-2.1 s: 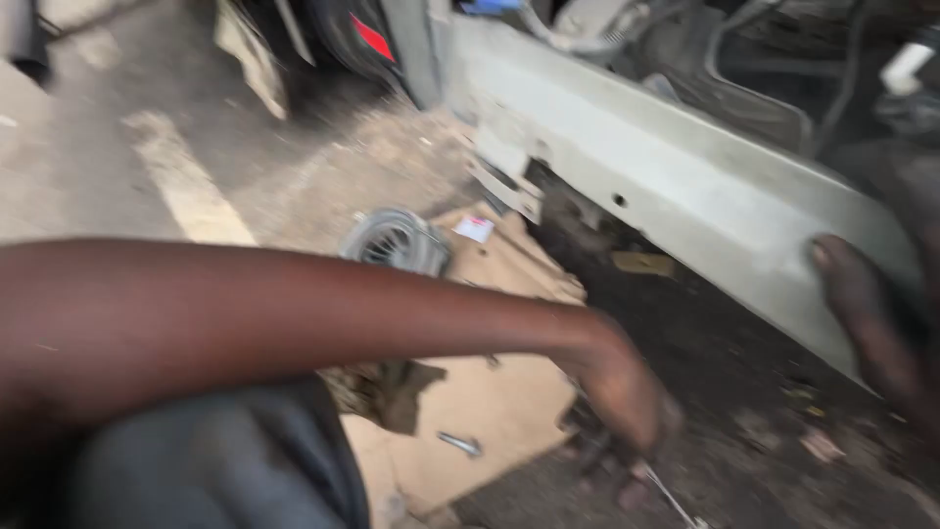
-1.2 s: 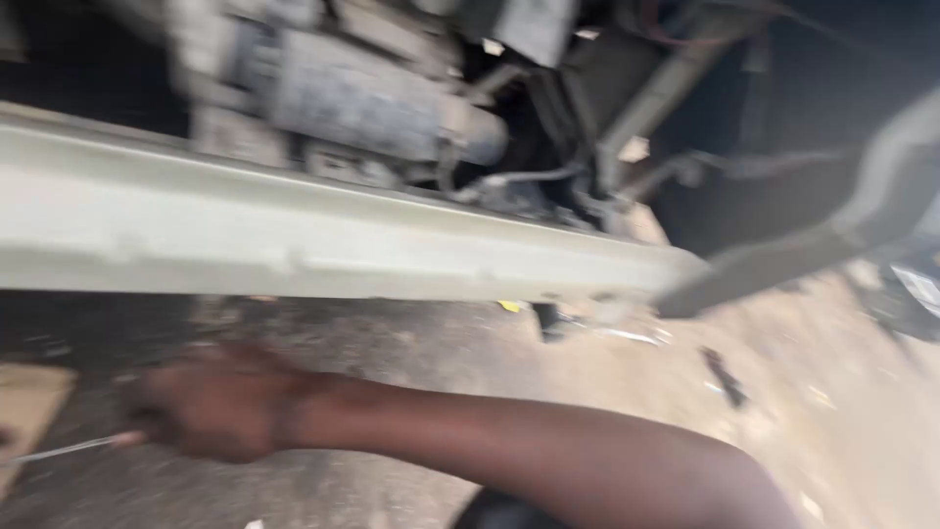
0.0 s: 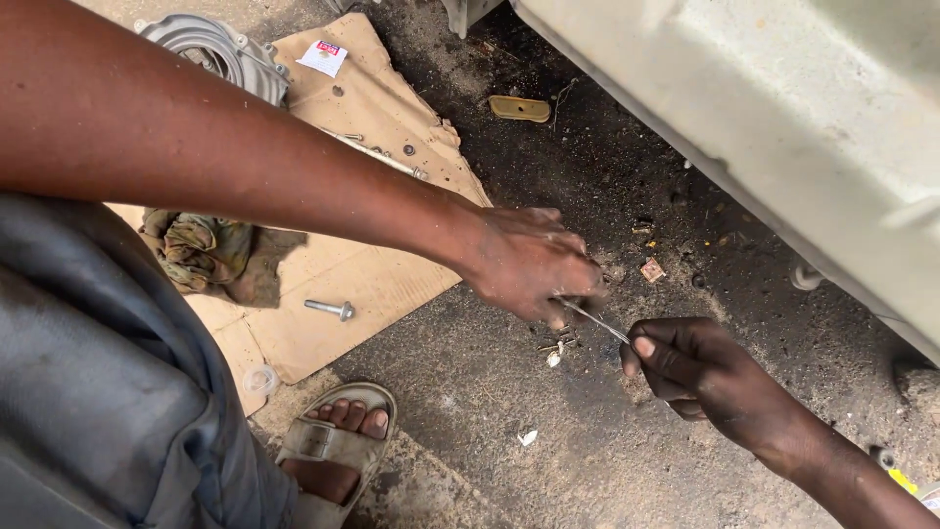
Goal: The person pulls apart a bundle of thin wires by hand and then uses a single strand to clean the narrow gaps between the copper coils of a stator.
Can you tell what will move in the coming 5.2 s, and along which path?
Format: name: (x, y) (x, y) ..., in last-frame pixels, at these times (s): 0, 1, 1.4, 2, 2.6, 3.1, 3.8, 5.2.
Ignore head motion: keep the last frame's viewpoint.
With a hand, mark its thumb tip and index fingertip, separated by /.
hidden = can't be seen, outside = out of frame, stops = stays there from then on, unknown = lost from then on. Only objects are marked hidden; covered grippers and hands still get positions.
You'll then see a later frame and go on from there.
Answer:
frayed bundle of thin steel wires: (602, 325) (606, 301) (593, 294) (623, 274) (632, 281) (672, 359) (815, 381) (857, 352)
left hand: (562, 331)/(590, 308) (599, 297)/(559, 306) (599, 288)/(572, 296) (563, 289)/(636, 245) (544, 294)/(629, 242) (538, 346)/(688, 290) (702, 415)/(855, 313) (818, 366)/(835, 285)
right hand: (639, 341)/(638, 378) (604, 314)/(585, 337) (605, 312)/(598, 311) (629, 296)/(623, 291) (637, 304)/(633, 296) (701, 391)/(680, 362) (802, 393)/(810, 341) (801, 356)/(815, 353)

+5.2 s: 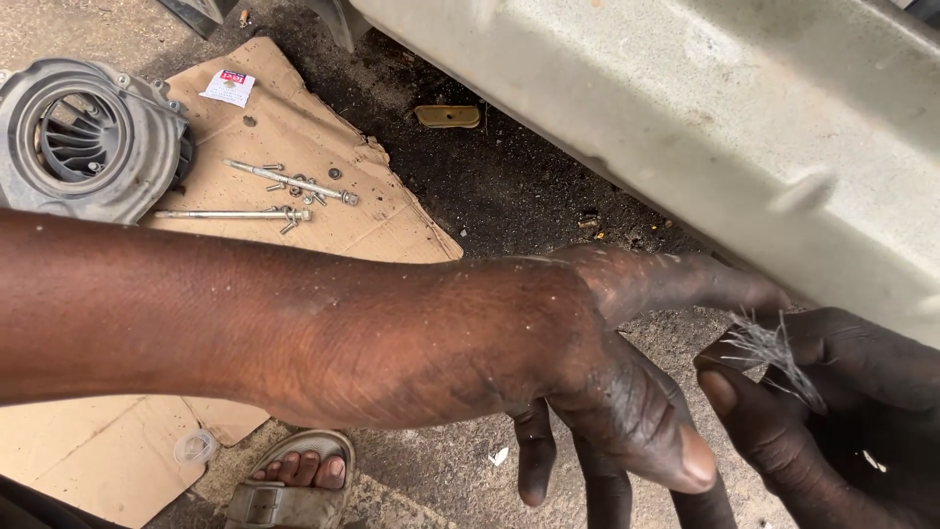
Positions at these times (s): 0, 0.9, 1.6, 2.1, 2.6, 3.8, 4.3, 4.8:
frayed bundle of thin steel wires: (786, 364) (847, 355) (899, 338) (887, 350) (856, 347) hidden hidden (872, 382)
left hand: (691, 466)/(741, 303) (707, 414)/(704, 366) (663, 324)/(693, 347) (725, 375)/(729, 337) (735, 383)/(704, 351) unknown
right hand: (728, 377)/(744, 368) (772, 377)/(766, 364) (808, 344)/(802, 334) (789, 347)/(778, 339) (778, 349)/(765, 338) unknown

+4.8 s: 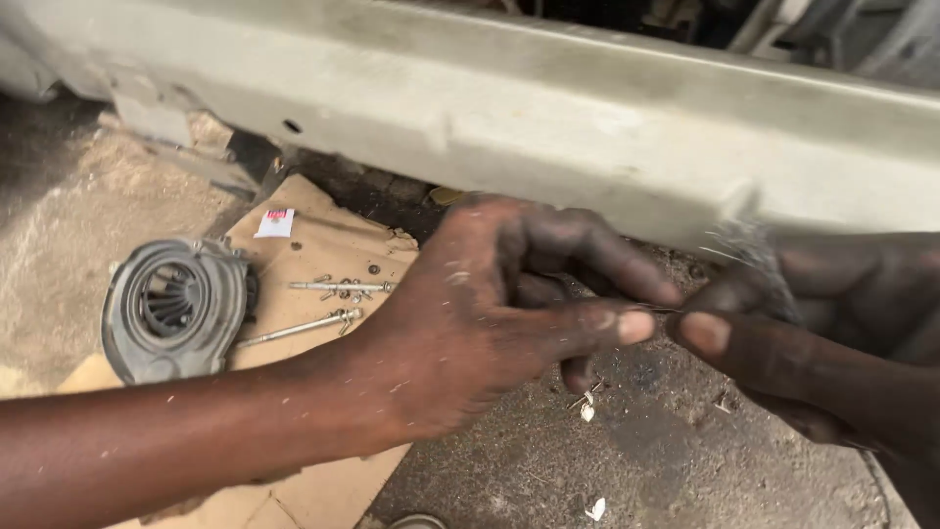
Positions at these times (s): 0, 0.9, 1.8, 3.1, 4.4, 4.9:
frayed bundle of thin steel wires: (778, 291) (832, 333) (870, 292) (821, 334) (847, 329) (882, 343)
left hand: (643, 337)/(650, 309) (692, 414)/(691, 386) (648, 358)/(646, 333) (675, 390)/(675, 337) (698, 404)/(690, 349) (726, 407)/(696, 344)
right hand: (719, 331)/(736, 350) (766, 349)/(763, 367) (794, 333)/(790, 335) (776, 377)/(767, 385) (775, 369)/(777, 376) (794, 378)/(796, 371)

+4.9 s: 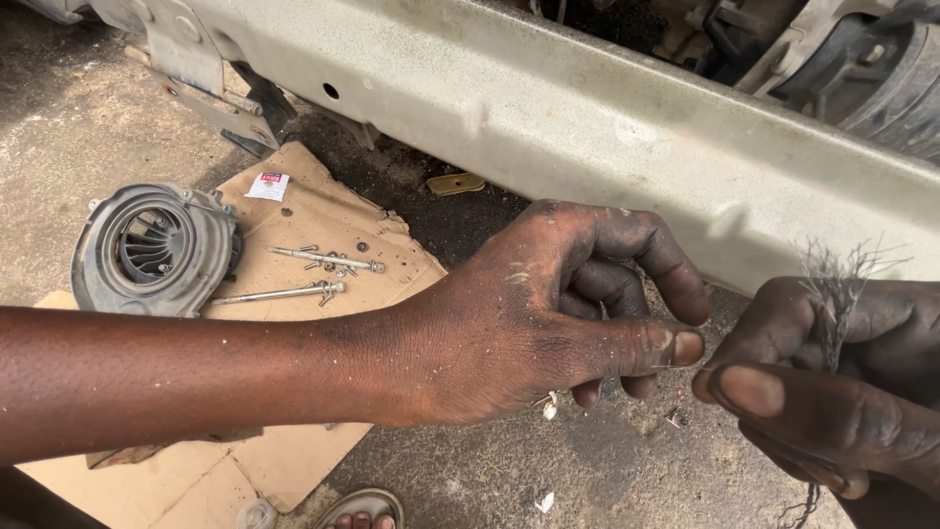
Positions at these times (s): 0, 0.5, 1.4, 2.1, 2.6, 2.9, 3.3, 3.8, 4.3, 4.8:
frayed bundle of thin steel wires: (831, 350) (844, 337) (846, 335) (848, 344) (851, 347) (832, 348) (850, 337) (868, 346) (887, 342) (876, 354)
left hand: (710, 349)/(685, 315) (698, 344)/(682, 318) (681, 338)/(682, 314) (677, 347)/(680, 324) (674, 346)/(683, 322) (671, 346)/(680, 320) (669, 339)/(679, 322) (672, 354)/(681, 335) (678, 354)/(676, 342) (676, 360)/(678, 351)
right hand: (755, 372)/(758, 369) (755, 360)/(763, 355) (758, 364)/(764, 355) (740, 369)/(765, 357) (756, 379)/(760, 350) (718, 375)/(743, 364) (764, 383)/(755, 349) (724, 377)/(750, 355) (741, 388)/(763, 357) (743, 391)/(764, 360)

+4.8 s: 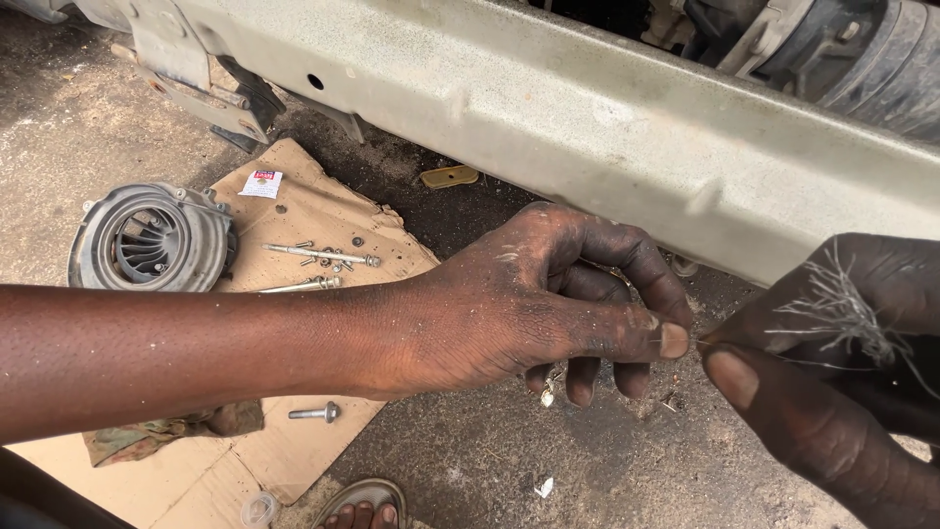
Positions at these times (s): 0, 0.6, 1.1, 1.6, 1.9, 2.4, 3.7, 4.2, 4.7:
frayed bundle of thin steel wires: (867, 331) (860, 341) (896, 333) (874, 344) (875, 344) (887, 339) (859, 246) hidden hidden
left hand: (668, 340)/(672, 332) (670, 336)/(670, 328) (668, 338)/(665, 319) (670, 342)/(668, 325) (672, 346)/(667, 325) (674, 351)/(670, 331) (655, 234)/(697, 326) (629, 288)/(652, 299) (690, 332)/(703, 287)
right hand: (738, 371)/(758, 341) (732, 382)/(746, 354) (742, 383)/(756, 348) (737, 381)/(750, 351) (742, 388)/(754, 351) (745, 387)/(761, 346) (727, 273)/(739, 258) unknown

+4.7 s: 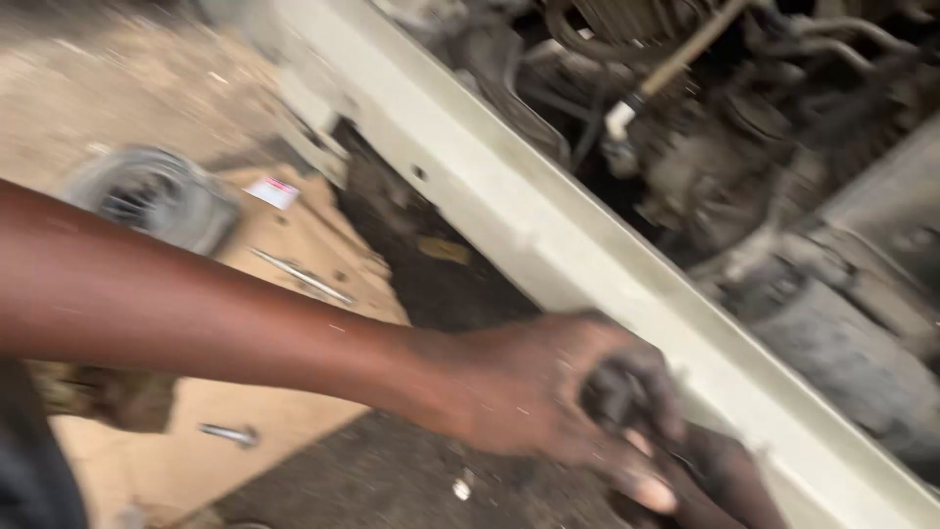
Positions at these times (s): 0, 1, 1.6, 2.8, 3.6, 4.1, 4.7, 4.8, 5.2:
frayed bundle of thin steel wires: hidden (794, 425) (808, 432) (812, 440) (825, 453) (819, 462) (807, 457) (805, 457) (830, 463)
left hand: (671, 453)/(676, 423) (729, 416)/(704, 404) (718, 423)/(712, 410) (740, 432)/(831, 359) (725, 446)/(881, 395) (769, 470)/(911, 383) (704, 441)/(839, 339) (708, 465)/(864, 365) (714, 463)/(894, 375)
right hand: (661, 444)/(651, 453) (744, 422)/(714, 424) (756, 420)/(724, 432) (766, 430)/(723, 435) (757, 437)/(722, 455) (744, 436)/(714, 459) (749, 444)/(710, 455) (750, 442)/(710, 454) (749, 434)/(712, 453)

